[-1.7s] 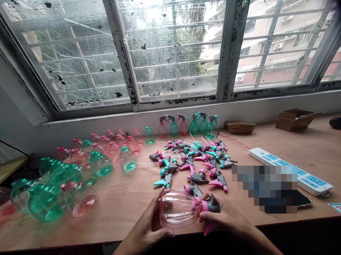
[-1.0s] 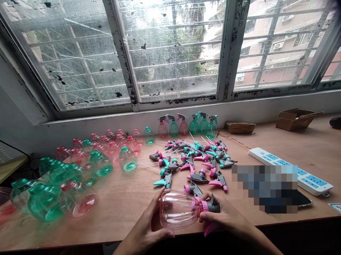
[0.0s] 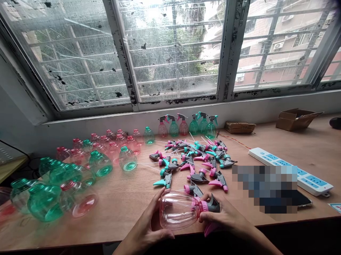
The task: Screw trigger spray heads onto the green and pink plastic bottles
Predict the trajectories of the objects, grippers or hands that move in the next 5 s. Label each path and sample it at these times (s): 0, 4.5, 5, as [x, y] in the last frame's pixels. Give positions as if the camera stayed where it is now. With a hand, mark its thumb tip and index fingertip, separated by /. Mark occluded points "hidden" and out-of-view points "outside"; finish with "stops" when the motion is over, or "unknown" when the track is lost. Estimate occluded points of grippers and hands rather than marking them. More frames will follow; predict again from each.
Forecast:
pink spray bottle with trigger head: [184, 210] hidden [199, 130]
left hand: [174, 237]/[168, 190] [179, 228]/[183, 207] [177, 228]/[178, 199]

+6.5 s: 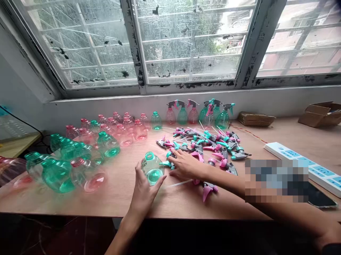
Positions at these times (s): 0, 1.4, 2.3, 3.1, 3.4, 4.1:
green plastic bottle: [152, 169] [167, 174] [198, 201] [196, 199] [198, 200] [200, 201]
teal and grey trigger spray head: [170, 162] [243, 184] [237, 190] [238, 199] [240, 199] [242, 200]
left hand: [162, 175]/[145, 158] [165, 183]/[158, 163] [190, 220]/[188, 183] [188, 223]/[178, 172] [179, 208]/[182, 176] [187, 221]/[183, 179]
right hand: [170, 174]/[169, 163] [261, 180]/[233, 177] [232, 194]/[225, 198] [223, 201]/[224, 199] [224, 201]/[219, 193] [224, 200]/[221, 196]

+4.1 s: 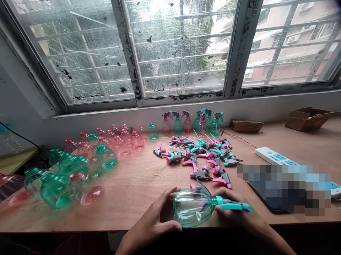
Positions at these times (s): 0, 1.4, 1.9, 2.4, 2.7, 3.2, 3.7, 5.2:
left hand: [182, 230]/[177, 188] [176, 222]/[176, 187] [181, 234]/[176, 186] [184, 247]/[177, 186] [181, 229]/[176, 185] [180, 234]/[177, 187] [183, 232]/[176, 186] [175, 221]/[177, 187]
right hand: [217, 207]/[214, 203] [217, 211]/[213, 205] [216, 204]/[216, 203] [217, 208]/[215, 203] [217, 211]/[215, 206] [216, 208]/[215, 203] [217, 211]/[215, 204] [218, 217]/[215, 208]

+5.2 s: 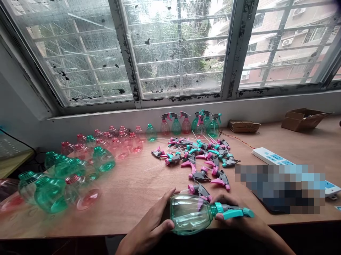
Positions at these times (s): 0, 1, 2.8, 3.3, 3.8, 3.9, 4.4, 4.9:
teal and grey trigger spray head: [232, 211] [232, 207] [231, 207] [231, 207] [232, 208] [231, 209] [231, 204] [230, 205]
left hand: [173, 224]/[175, 189] [179, 242]/[176, 191] unknown
right hand: [217, 219]/[214, 210] [216, 213]/[213, 206] [215, 213]/[212, 205] [215, 213]/[213, 206] [216, 215]/[213, 207] [216, 216]/[214, 208] [215, 210]/[213, 204] [214, 210]/[212, 204]

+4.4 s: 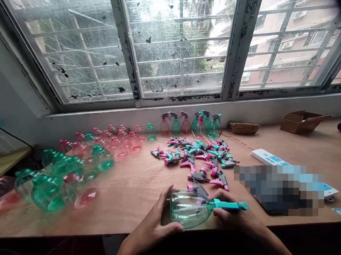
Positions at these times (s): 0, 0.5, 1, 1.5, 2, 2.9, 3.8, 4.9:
left hand: [183, 228]/[173, 186] [175, 216]/[173, 186] [181, 237]/[174, 186] [171, 211]/[174, 185] [178, 230]/[175, 188] [176, 224]/[173, 188] [178, 229]/[174, 188] [182, 240]/[175, 187]

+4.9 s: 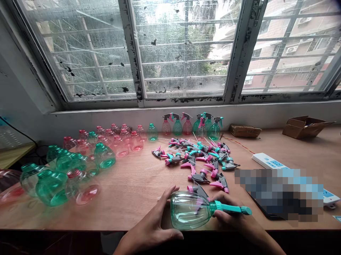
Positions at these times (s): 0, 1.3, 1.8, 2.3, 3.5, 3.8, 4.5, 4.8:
left hand: [180, 240]/[176, 187] [181, 244]/[177, 188] [180, 231]/[176, 188] [179, 240]/[176, 186] [180, 234]/[175, 187] [177, 221]/[175, 187] [179, 234]/[178, 188] [181, 234]/[176, 187]

